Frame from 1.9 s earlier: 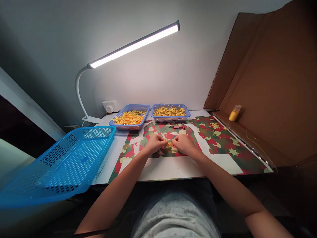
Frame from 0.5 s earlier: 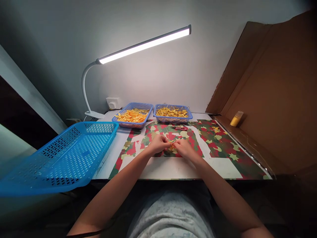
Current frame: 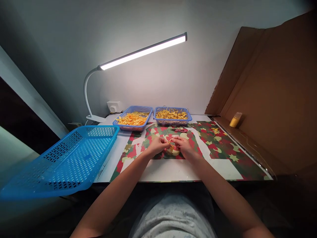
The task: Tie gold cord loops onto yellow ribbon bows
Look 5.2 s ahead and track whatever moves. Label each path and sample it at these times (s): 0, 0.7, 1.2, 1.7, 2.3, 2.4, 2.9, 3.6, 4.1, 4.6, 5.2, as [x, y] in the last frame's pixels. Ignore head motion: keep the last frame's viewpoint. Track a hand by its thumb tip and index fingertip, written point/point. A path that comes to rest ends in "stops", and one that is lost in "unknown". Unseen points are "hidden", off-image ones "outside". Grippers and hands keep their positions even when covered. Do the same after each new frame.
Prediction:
yellow ribbon bow with gold loop and bell: [171, 145] [170, 142] [171, 144] [166, 133] [180, 151] [184, 153] [185, 131] [172, 102] [171, 106] stops
needle with gold thread: [171, 140] [191, 117] [193, 109] [173, 151] [174, 132] [174, 130] [174, 122] [174, 113] [173, 107] stops
left hand: [170, 146]/[166, 148] [168, 142]/[167, 144] [170, 144]/[166, 145] [166, 132]/[162, 134] [181, 150]/[174, 148] [184, 153]/[176, 152] [185, 127]/[177, 131] [170, 97]/[167, 101] [170, 103]/[169, 106] stops
right hand: [172, 139]/[173, 141] [191, 115]/[192, 118] [192, 112]/[197, 117] [190, 151]/[192, 155] [179, 142]/[184, 144] [175, 136]/[180, 137] [173, 117]/[175, 119] [175, 104]/[176, 108] [175, 108]/[177, 111] stops

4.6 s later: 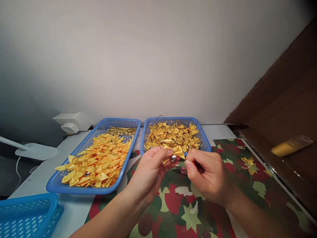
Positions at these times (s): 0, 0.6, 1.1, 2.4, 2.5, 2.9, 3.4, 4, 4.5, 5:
yellow ribbon bow with gold loop and bell: [177, 152] [177, 152] [179, 155] [182, 157] [182, 157] [183, 157] [179, 153] [177, 152] [175, 149] [175, 150]
left hand: [176, 151]/[169, 156] [177, 151]/[169, 157] [178, 153]/[174, 159] [180, 156]/[176, 160] [180, 156]/[175, 161] [182, 157]/[179, 161] [178, 152]/[172, 156] [178, 152]/[171, 157] [174, 148]/[169, 153] [176, 151]/[169, 154]
right hand: [188, 160]/[196, 175] [187, 160]/[195, 174] [191, 161]/[202, 174] [193, 160]/[204, 169] [193, 160]/[205, 169] [194, 159]/[205, 170] [186, 156]/[193, 169] [184, 155]/[188, 167] [183, 153]/[182, 165] [185, 153]/[179, 160]

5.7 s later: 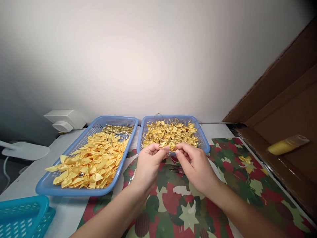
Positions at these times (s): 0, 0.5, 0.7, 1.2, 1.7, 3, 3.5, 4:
needle with gold thread: [174, 153] [174, 163] [173, 161] [172, 159] [177, 154] [190, 160] [220, 147] [245, 137]
left hand: [170, 147]/[164, 151] [170, 146]/[162, 152] [170, 147]/[163, 153] [171, 149]/[166, 151] [175, 154]/[172, 157] [172, 149]/[166, 152] stops
right hand: [178, 151]/[174, 156] [177, 155]/[180, 165] [177, 155]/[178, 166] [177, 155]/[176, 162] [180, 155]/[178, 161] [220, 156]/[224, 154] unknown

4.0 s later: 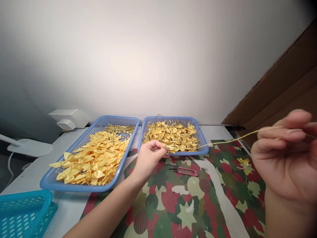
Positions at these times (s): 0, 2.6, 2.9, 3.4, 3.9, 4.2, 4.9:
yellow ribbon bow with gold loop and bell: [170, 149] [171, 150] [171, 153] [175, 154] [178, 157] [178, 157] [177, 153]
needle with gold thread: [240, 138] [195, 178] [187, 164] [182, 166] [181, 167] stops
left hand: [171, 148]/[165, 150] [171, 150]/[170, 151] [171, 153]/[171, 154] [173, 154]/[173, 155] [174, 155]/[175, 156] [175, 156]/[174, 158] [174, 154]/[172, 157]
right hand: outside [215, 175]/[212, 184] [203, 155]/[198, 157] [187, 159]/[186, 169] [184, 159]/[187, 170] [183, 159]/[186, 169] [182, 157]/[181, 166]

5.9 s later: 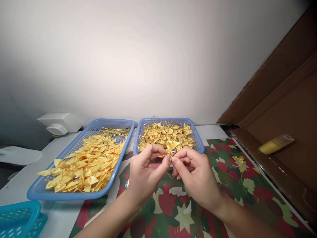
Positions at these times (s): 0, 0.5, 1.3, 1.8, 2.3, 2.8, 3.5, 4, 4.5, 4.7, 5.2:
yellow ribbon bow with gold loop and bell: [170, 156] [170, 157] [170, 158] [169, 157] [168, 150] [168, 153] [171, 151] [169, 151] [170, 151] [170, 149] [168, 153]
needle with gold thread: [172, 169] [172, 169] [171, 170] [170, 165] hidden hidden [167, 166] [166, 165] stops
left hand: [168, 156]/[165, 157] [167, 156]/[165, 157] [166, 158]/[167, 161] [164, 155]/[164, 160] [167, 152]/[163, 148] [164, 151]/[164, 153] [167, 150]/[167, 153] [171, 153]/[169, 157] [166, 148]/[165, 156] [169, 151]/[166, 157] [167, 152]/[166, 156]
right hand: [173, 157]/[174, 167] [173, 158]/[174, 167] [172, 158]/[174, 167] [172, 157]/[170, 160] [170, 152]/[170, 155] [169, 156]/[168, 159] [169, 154]/[168, 155] [171, 154]/[172, 162] [169, 155]/[169, 161] [170, 154]/[168, 159] [170, 155]/[171, 160]

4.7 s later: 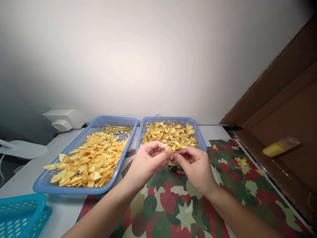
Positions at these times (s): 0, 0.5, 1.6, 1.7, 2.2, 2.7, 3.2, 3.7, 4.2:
yellow ribbon bow with gold loop and bell: [173, 147] [172, 152] [175, 152] [175, 154] [177, 166] [176, 167] [178, 192] [180, 188] [173, 170]
needle with gold thread: [169, 165] [168, 163] [178, 149] [178, 151] [213, 137] [222, 139] [210, 151] [193, 167] [178, 161]
left hand: [172, 150]/[170, 156] [171, 151]/[169, 155] [167, 154]/[169, 158] [166, 155]/[169, 159] [170, 166]/[171, 169] [166, 169]/[171, 172] [171, 192]/[172, 192] [184, 197]/[196, 173] [177, 150]/[187, 157]
right hand: [173, 153]/[171, 157] [174, 153]/[174, 159] [183, 144]/[182, 148] [184, 143]/[183, 147] [248, 115]/[252, 114] [261, 116]/[274, 114] [234, 129]/[230, 128] [205, 149]/[200, 150] [180, 159]/[178, 161]

